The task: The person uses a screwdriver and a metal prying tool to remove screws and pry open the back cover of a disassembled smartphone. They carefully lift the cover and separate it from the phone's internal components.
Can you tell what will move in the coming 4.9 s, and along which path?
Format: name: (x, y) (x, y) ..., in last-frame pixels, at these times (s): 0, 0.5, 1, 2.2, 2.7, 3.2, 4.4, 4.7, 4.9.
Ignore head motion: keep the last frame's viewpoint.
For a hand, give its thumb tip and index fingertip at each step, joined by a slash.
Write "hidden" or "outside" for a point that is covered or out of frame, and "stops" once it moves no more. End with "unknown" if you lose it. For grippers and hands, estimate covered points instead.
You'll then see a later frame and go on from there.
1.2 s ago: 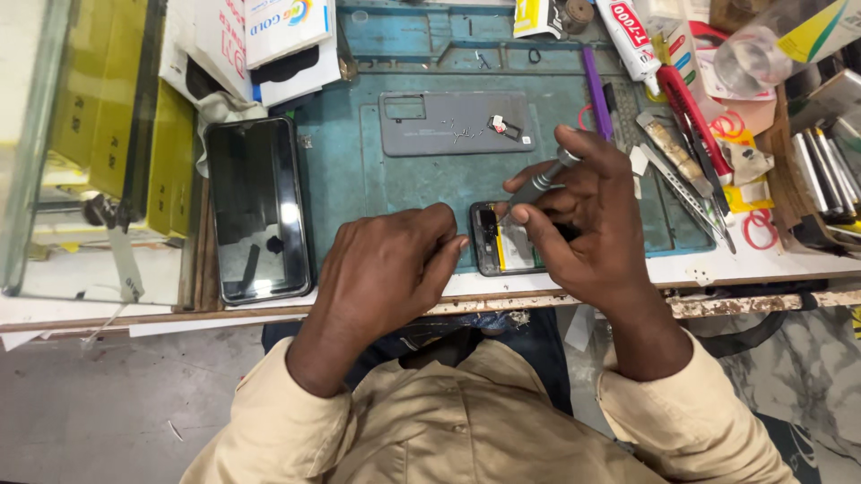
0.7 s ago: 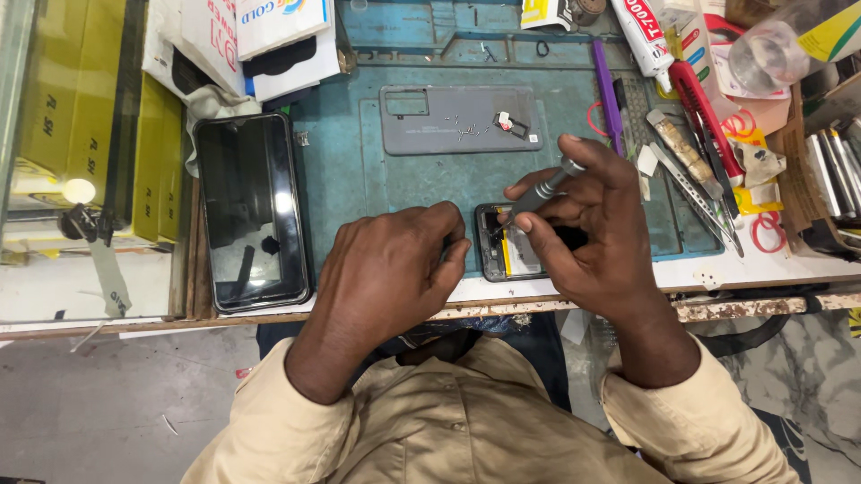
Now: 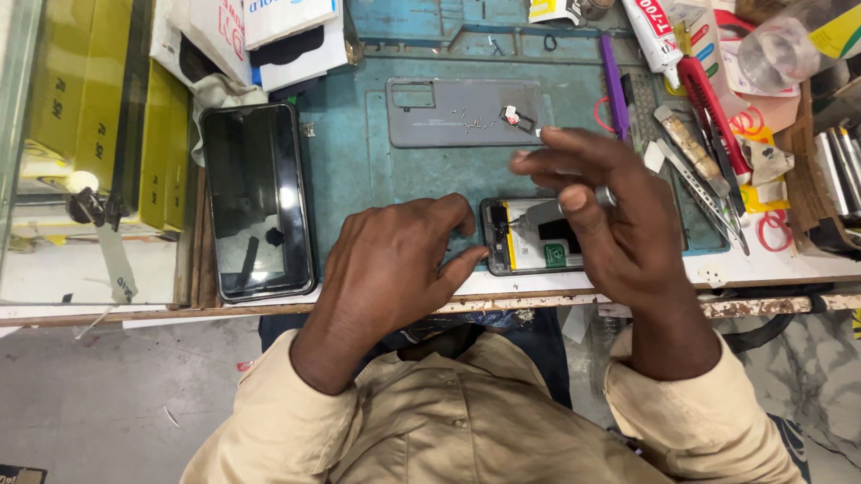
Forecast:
gray precision screwdriver: (554, 210) (529, 198) (538, 185) (540, 188) (535, 184) (616, 79) (562, 151) (539, 159) (546, 162)
left hand: (478, 255)/(458, 228) (480, 257)/(461, 226) (479, 258)/(462, 227) (478, 257)/(462, 226) (475, 253)/(462, 226) (474, 247)/(462, 221) (492, 276)/(463, 228) stops
right hand: (559, 193)/(559, 140) (534, 207)/(538, 151) (545, 201)/(548, 133) (561, 201)/(546, 133) (533, 206)/(552, 125) (578, 107)/(615, 51) (537, 170)/(581, 92) (520, 179)/(551, 107) (521, 182)/(556, 115)

